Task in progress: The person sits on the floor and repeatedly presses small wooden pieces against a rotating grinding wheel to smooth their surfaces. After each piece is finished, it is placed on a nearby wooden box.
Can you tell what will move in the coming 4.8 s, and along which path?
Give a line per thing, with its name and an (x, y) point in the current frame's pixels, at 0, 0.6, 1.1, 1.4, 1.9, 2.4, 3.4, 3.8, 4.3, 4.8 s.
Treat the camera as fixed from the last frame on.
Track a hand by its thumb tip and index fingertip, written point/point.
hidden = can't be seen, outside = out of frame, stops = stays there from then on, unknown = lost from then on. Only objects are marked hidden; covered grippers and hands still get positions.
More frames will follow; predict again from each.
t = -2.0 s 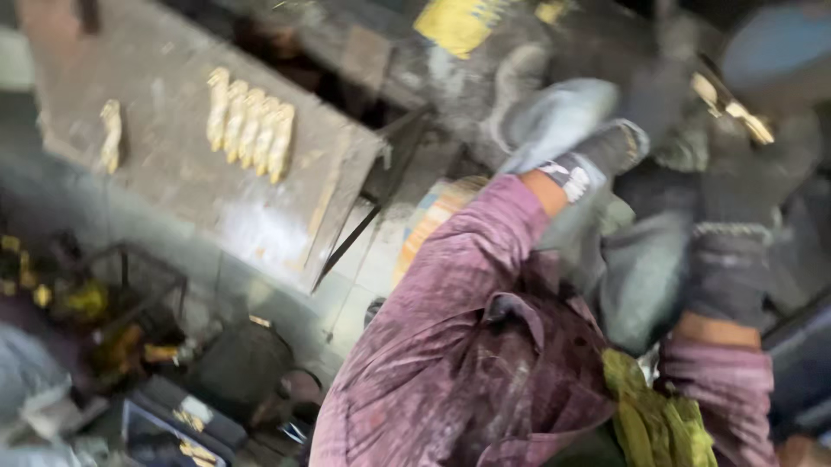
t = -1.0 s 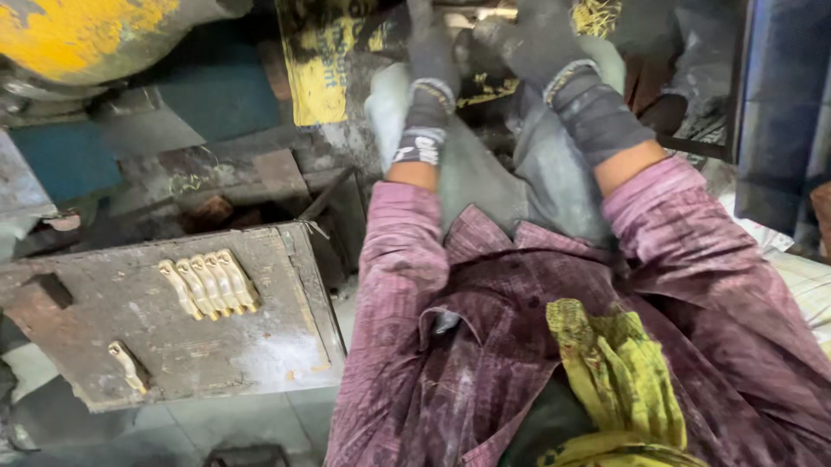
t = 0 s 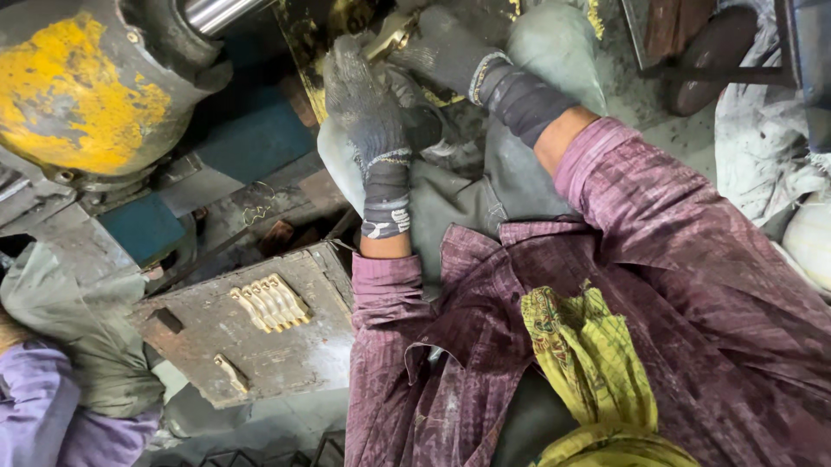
brass lever handle: (390, 40) (403, 43) (424, 33) (411, 35) (395, 49) (417, 29) (437, 69) (436, 53) (441, 40) (420, 94)
left hand: (375, 72)/(345, 41) (391, 58)/(383, 32) (408, 50)/(389, 28) (399, 46)/(371, 27) (371, 73)/(351, 47) (405, 58)/(378, 39) (447, 36)/(429, 5) (448, 34)/(429, 4) (444, 16)/outside (400, 94)/(367, 58)
right hand: (391, 51)/(412, 43) (408, 55)/(411, 46) (417, 37)/(433, 17) (403, 34)/(417, 21) (399, 44)/(398, 18) (414, 34)/(430, 13) (426, 105)/(433, 66) (413, 78)/(421, 41) (413, 55)/(431, 39) (428, 125)/(422, 90)

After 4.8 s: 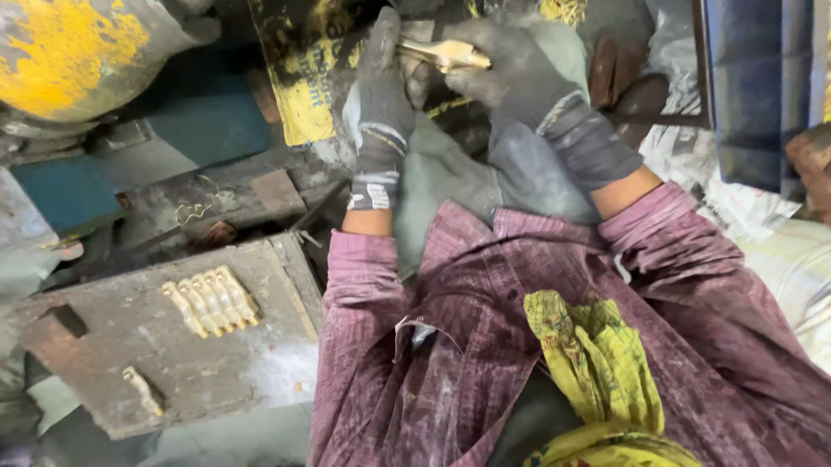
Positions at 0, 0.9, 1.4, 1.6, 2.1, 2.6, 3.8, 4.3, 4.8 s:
brass lever handle: (444, 54) (447, 60) (445, 26) (442, 22) (449, 17) (428, 6) (457, 94) (452, 101) (256, 275)
left hand: (414, 60)/(393, 9) (403, 20)/(429, 31) (446, 32)/outside (451, 18)/outside (444, 20)/outside outside (399, 113)/(389, 77) (399, 109)/(386, 68) unknown
right hand: (455, 81)/(453, 45) (457, 94)/(444, 57) (454, 55)/(451, 29) (446, 51)/(442, 27) (435, 30)/(439, 13) (432, 25)/outside (478, 107)/(476, 70) (474, 112)/(473, 76) (425, 21)/(426, 8)

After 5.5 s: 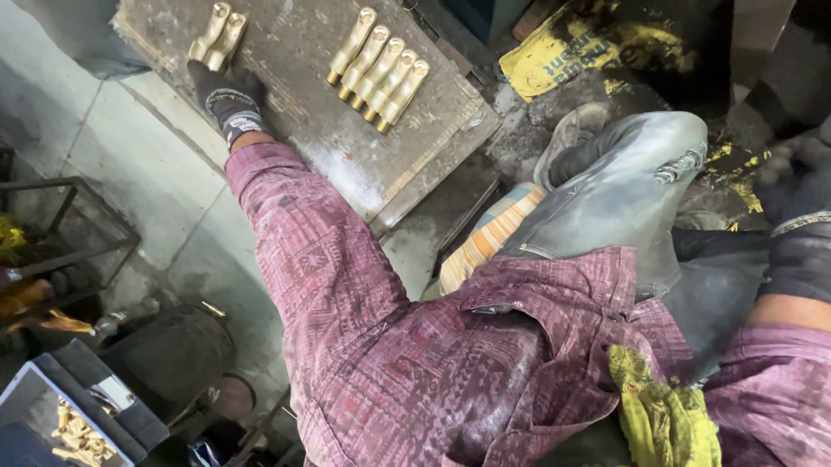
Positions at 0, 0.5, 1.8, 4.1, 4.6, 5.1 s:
left hand: (218, 46)/(210, 41) (292, 44)/(315, 42) (698, 147)/(706, 146) (717, 134)/(707, 137) (738, 143)/(725, 167) (818, 230)/outside
right hand: (795, 136)/(798, 148) (759, 184)/(756, 194) (801, 369)/(824, 382) unknown

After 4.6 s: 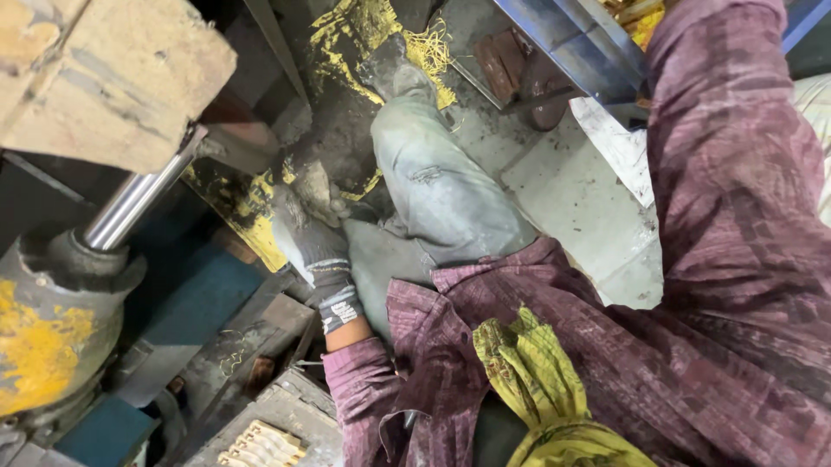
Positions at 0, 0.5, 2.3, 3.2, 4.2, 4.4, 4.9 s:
brass lever handle: hidden hidden (308, 140) (317, 132) (310, 170) (302, 166) (291, 156)
left hand: (282, 195)/(308, 184) (325, 186)/(322, 159) (298, 139)/(282, 127) (317, 144)/(291, 128) (267, 175)/(267, 163) (269, 202)/(256, 183) (255, 172)/(259, 168)

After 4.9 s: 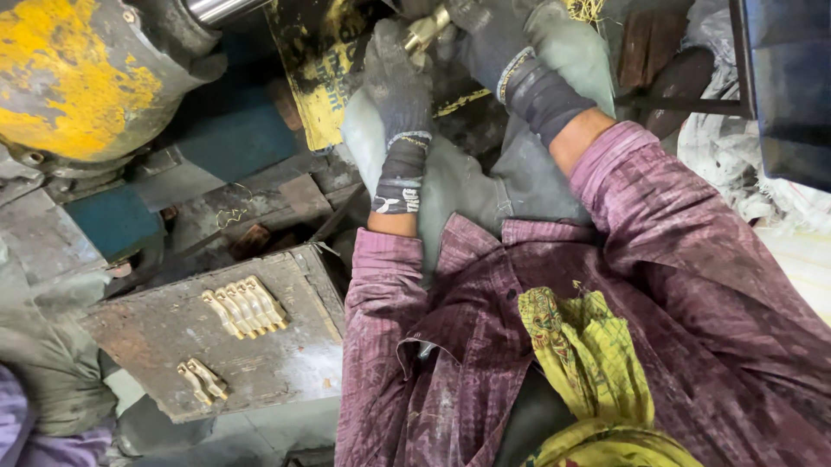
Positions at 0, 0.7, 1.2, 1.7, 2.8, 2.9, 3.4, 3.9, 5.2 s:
brass lever handle: (428, 27) (425, 33) (425, 35) (444, 51) (444, 24) (448, 23) (449, 33) (425, 32) (435, 31)
left hand: (392, 23)/(389, 23) (398, 37)/(406, 46) (380, 49)/(404, 45) (380, 35)/(409, 37) (437, 38)/(415, 13) (438, 30)/(404, 4) (442, 43)/(411, 22) (421, 26)/(403, 19) (424, 51)/(416, 40)
right hand: (453, 5)/(450, 17) (459, 23)/(442, 5) (459, 32)/(444, 13) (459, 80)/(447, 34) (470, 43)/(464, 25) (459, 42)/(461, 15) (440, 60)/(441, 30) (442, 40)/(445, 31) (440, 38)/(443, 18)

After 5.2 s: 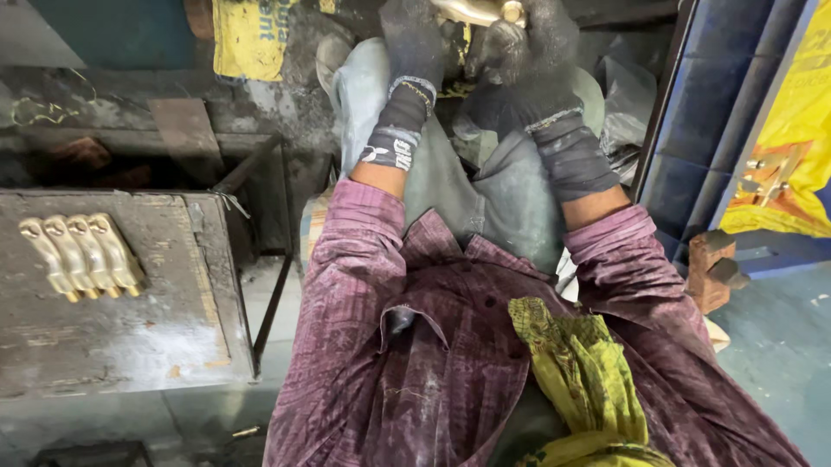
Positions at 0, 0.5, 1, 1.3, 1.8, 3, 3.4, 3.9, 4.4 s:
brass lever handle: (475, 10) (472, 5) (482, 6) (475, 14) (472, 8) (456, 9) (429, 5) (466, 9) (438, 4)
left hand: (437, 22)/(431, 7) (453, 17)/(446, 8) (437, 18)/(425, 9) (439, 22)/(437, 18) (438, 6)/outside (422, 47)/(419, 5) (418, 41)/outside (432, 30)/outside (430, 20)/outside
right hand: (505, 21)/(516, 4) (506, 3)/outside (518, 24)/outside (505, 28)/outside (509, 10)/(514, 2) (491, 2)/(476, 27) (458, 8)/(460, 11) outside (480, 2)/outside

